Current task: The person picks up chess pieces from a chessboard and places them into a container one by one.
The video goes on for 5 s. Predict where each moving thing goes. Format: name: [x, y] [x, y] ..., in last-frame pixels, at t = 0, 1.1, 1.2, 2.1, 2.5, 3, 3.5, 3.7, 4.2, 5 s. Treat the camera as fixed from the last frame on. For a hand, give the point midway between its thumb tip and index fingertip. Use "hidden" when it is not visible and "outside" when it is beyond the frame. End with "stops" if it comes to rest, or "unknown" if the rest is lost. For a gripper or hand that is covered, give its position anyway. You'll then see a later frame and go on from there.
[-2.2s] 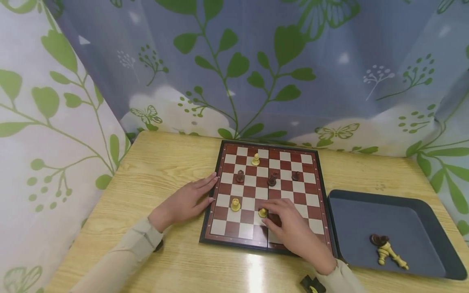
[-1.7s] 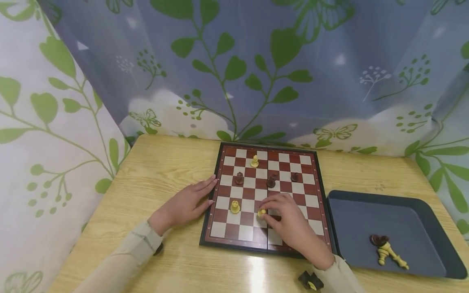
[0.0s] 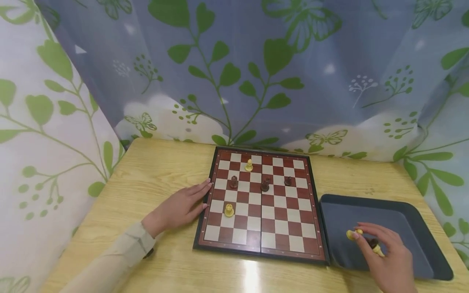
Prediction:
small cream chess pawn: [353, 234] [390, 244] [391, 244] [392, 244] [385, 239] [390, 241] [363, 249] stops
right hand: [347, 226] [382, 235] [382, 235] [383, 235] [381, 234] [388, 236] [386, 237] [382, 232] [344, 214] [294, 181]

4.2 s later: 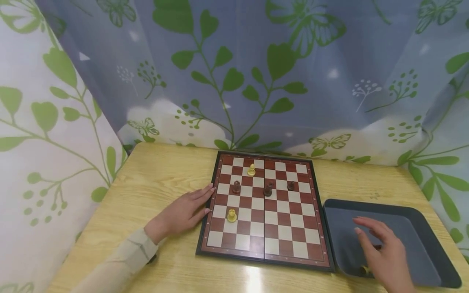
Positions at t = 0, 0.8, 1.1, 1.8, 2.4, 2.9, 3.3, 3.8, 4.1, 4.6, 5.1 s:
small dark brown chess pawn: [291, 186] [291, 186] [291, 186] [291, 185] [291, 186] [293, 185] [301, 196] [320, 203] [323, 205] [325, 210] [333, 218]
right hand: [348, 219] [297, 185] [292, 185] [290, 183] [288, 184] [290, 183] [298, 194] [315, 202] [318, 204] [321, 208] [328, 214]

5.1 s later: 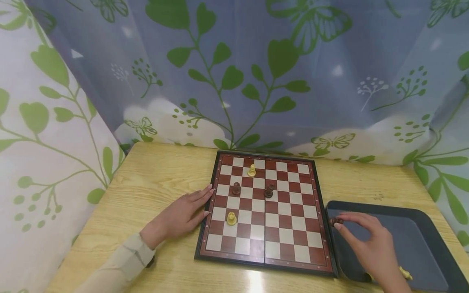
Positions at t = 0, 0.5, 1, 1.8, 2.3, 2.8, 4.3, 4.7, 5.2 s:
small dark brown chess pawn: [336, 221] [342, 229] [350, 235] [369, 245] [385, 252] [397, 261] [384, 271] hidden hidden
right hand: [331, 217] [338, 223] [346, 227] [363, 236] [378, 244] [393, 249] [384, 245] [363, 236] [316, 222]

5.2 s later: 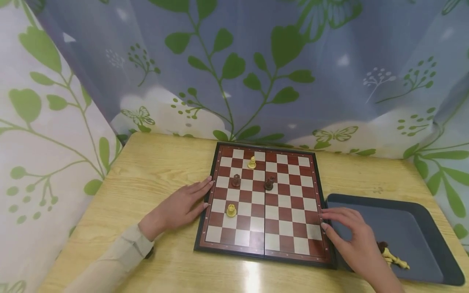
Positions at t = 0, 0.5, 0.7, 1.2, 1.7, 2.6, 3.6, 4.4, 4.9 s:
tall dark brown chess king: [269, 184] [269, 184] [269, 184] [269, 184] [270, 180] [270, 182] [283, 182] [300, 197] [313, 213]
right hand: [316, 216] [281, 184] [272, 174] [260, 176] [257, 177] [267, 181] [279, 177] [297, 194] [310, 210]

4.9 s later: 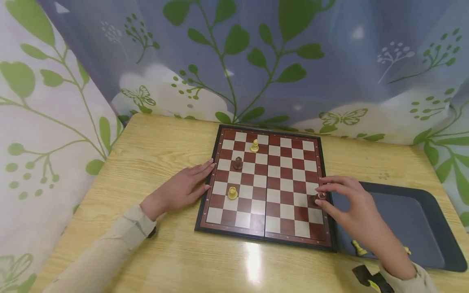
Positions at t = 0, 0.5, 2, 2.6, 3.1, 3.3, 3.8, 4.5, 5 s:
tall dark brown chess king: [316, 199] [334, 207] [393, 227] [404, 237] [409, 242] [407, 241] [362, 239] stops
right hand: [313, 195] [329, 204] [395, 216] [407, 223] [411, 226] [411, 228] [395, 225] [307, 210] [251, 201]

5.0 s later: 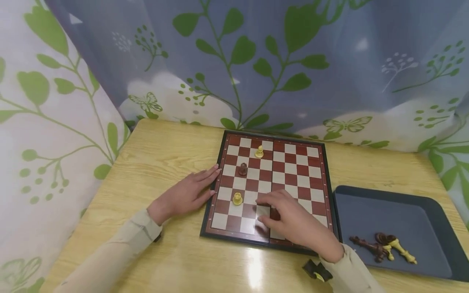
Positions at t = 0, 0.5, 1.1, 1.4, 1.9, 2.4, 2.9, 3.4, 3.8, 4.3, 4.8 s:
tall cream chess queen: [237, 198] [237, 198] [237, 197] [237, 197] [241, 204] [253, 208] [258, 208] [275, 216] [291, 224] [328, 224] [351, 231]
right hand: [256, 206] [237, 197] [233, 197] [233, 197] [237, 203] [249, 206] [254, 207] [270, 212] [285, 220] [319, 219] [341, 224]

